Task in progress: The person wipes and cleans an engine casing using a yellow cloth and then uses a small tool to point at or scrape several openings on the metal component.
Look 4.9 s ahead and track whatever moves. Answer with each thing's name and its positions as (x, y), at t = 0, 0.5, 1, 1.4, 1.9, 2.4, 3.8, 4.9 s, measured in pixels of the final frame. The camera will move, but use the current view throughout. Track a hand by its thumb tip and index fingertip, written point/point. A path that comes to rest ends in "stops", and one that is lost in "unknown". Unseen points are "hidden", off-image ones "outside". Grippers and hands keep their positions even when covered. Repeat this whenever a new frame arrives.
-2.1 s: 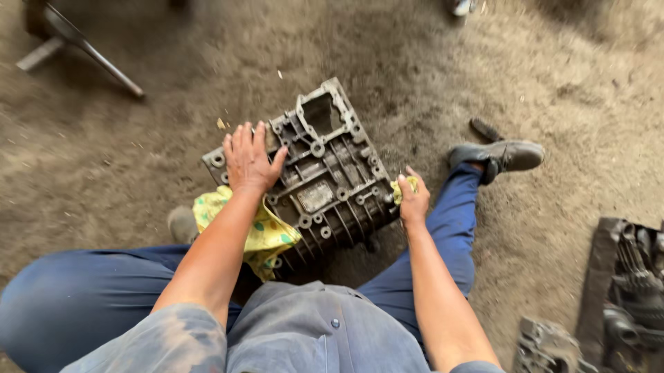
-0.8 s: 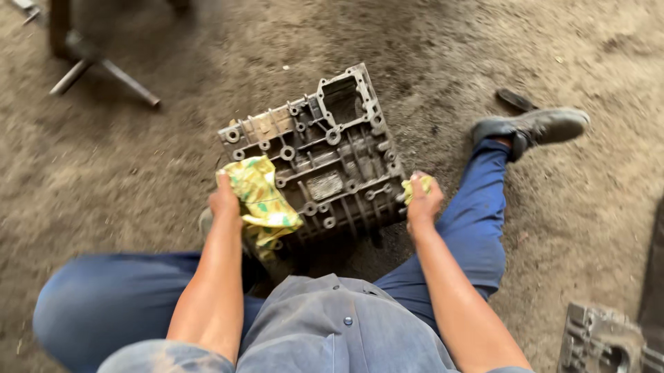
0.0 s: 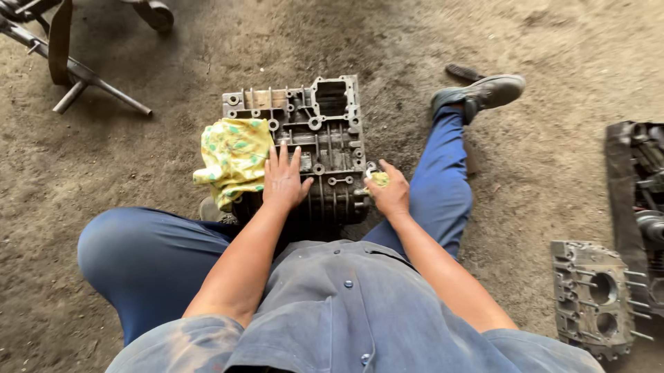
yellow cloth with green spots: (378, 181) (377, 170) (376, 175) (381, 191) (383, 199) (389, 196) (416, 167) (413, 178)
small metal scraper tool: (369, 171) (365, 164) (367, 172) (369, 177) (372, 178) (375, 178) (337, 114) hidden
left hand: (313, 178)/(297, 145) (371, 148)/(373, 157) (364, 162)/(355, 171) (370, 181)/(369, 186) (369, 182)/(367, 183) (372, 179)/(375, 183) (322, 99)/(328, 107) (380, 191)/(364, 184)
right hand: (367, 179)/(381, 160) (366, 179)/(379, 152) (396, 149)/(369, 152) (376, 189)/(380, 170) (385, 186)/(381, 173) (400, 174)/(392, 175) (429, 158)/(413, 146) (427, 159)/(410, 149)

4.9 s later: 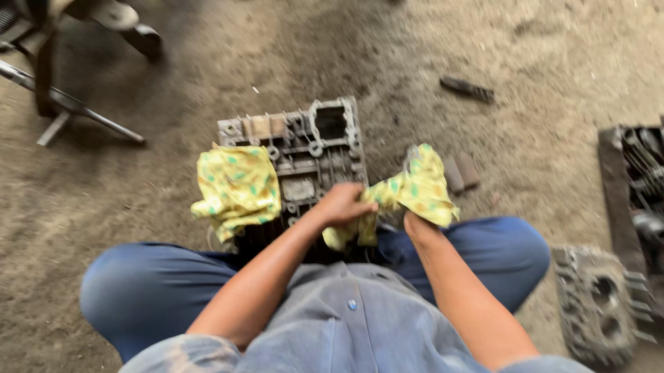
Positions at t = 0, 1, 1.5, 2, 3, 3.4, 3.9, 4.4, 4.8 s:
yellow cloth with green spots: (410, 194) (397, 200) (376, 185) (378, 183) (375, 195) (369, 195) (372, 194) (368, 186) (369, 193)
small metal scraper tool: hidden hidden hidden hidden (364, 192) (356, 192) (360, 190) (356, 180) (358, 190)
left hand: (377, 208)/(361, 200) (373, 199)/(373, 185) (363, 182)/(369, 164) (356, 183)/(379, 185) (273, 165)/(243, 150) stops
right hand: (422, 174)/(406, 165) (407, 182)/(383, 172) (415, 181)/(395, 152) (367, 193)/(374, 173) (362, 198)/(368, 186) (355, 205)/(356, 201) (355, 199)/(360, 198) (352, 193)/(360, 192) (353, 191)/(360, 191)

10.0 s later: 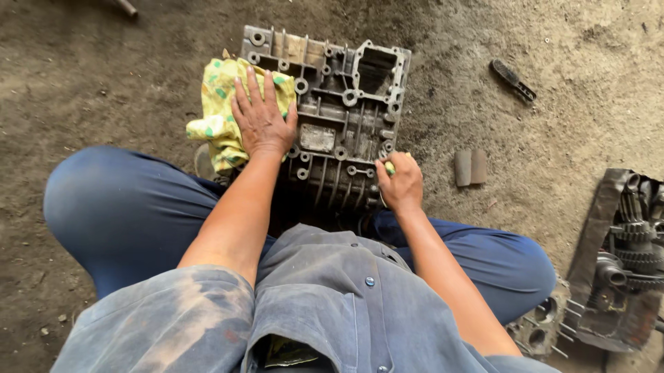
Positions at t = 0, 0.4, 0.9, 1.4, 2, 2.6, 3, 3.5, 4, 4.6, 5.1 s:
yellow cloth with green spots: (392, 165) (393, 169) (402, 170) (413, 160) (420, 155) (418, 151) (420, 148) (413, 135) (411, 141) (422, 145) (421, 141)
small metal scraper tool: (383, 156) (384, 160) (392, 160) (402, 149) (409, 137) (403, 138) (403, 140) (392, 135) (391, 139) (401, 137) (404, 133)
right hand: (375, 160)/(384, 162) (379, 165)/(388, 167) (386, 165)/(395, 169) (398, 157)/(405, 158) (411, 134)/(412, 136) (407, 134)/(412, 133) (406, 133)/(408, 132) (394, 133)/(399, 130) (395, 135)/(400, 130) (404, 135)/(407, 133) (404, 129)/(410, 127)

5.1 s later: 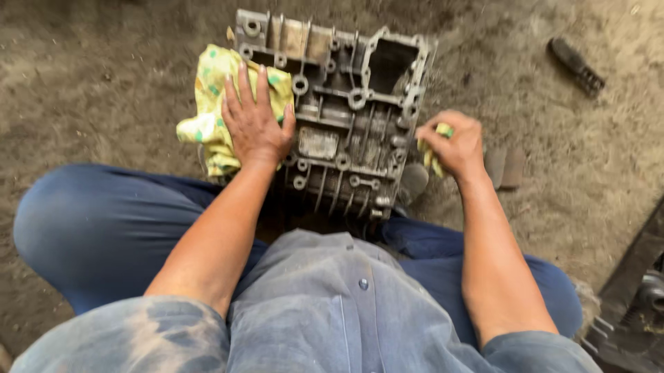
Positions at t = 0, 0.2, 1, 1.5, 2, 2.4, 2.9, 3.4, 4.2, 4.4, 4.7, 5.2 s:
yellow cloth with green spots: (436, 147) (435, 143) (438, 147) (427, 148) (420, 153) (425, 152) (431, 142) (409, 139) (411, 158) (421, 134) (414, 149) (404, 137)
small metal scraper tool: (417, 136) (417, 130) (421, 132) (411, 133) (401, 140) (407, 141) (409, 136) hidden hidden hidden hidden hidden
left hand: (287, 105)/(257, 63) (287, 108)/(259, 68) (286, 108)/(256, 70) (288, 107)/(260, 67) (288, 106)/(258, 67) (290, 106)/(262, 69) (292, 108)/(264, 70) (302, 110)/(273, 74) (314, 104)/(287, 68) (315, 105)/(288, 71) (314, 103)/(288, 67) (313, 97)/(285, 61)
right hand: (417, 132)/(425, 130) (420, 127)/(428, 125) (420, 129)/(425, 127) (419, 126)/(425, 125) (410, 136)/(418, 136) (410, 133)/(418, 132) (408, 132)/(424, 128) (401, 137)/(412, 136) (400, 156)/(409, 154) (411, 130)/(423, 133) (410, 146)/(408, 148) (399, 129)/(398, 137)

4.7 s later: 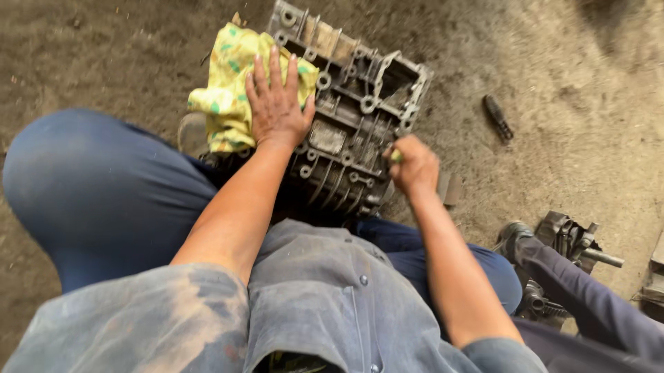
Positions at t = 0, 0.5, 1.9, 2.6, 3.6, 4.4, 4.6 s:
yellow cloth with green spots: (395, 155) (390, 143) (406, 171) (415, 160) (397, 169) stops
small metal scraper tool: hidden hidden (399, 158) (396, 155) (383, 161) stops
left hand: (308, 95)/(290, 53) (309, 88)/(289, 45) (304, 87)/(283, 43) (303, 87)/(282, 42) (301, 79)/(278, 33) (298, 81)/(275, 36) (299, 83)/(278, 39)
right hand: (393, 153)/(391, 153) (387, 135)/(384, 142) (404, 151)/(407, 150) (398, 156)/(402, 157) (377, 168)/(382, 171) stops

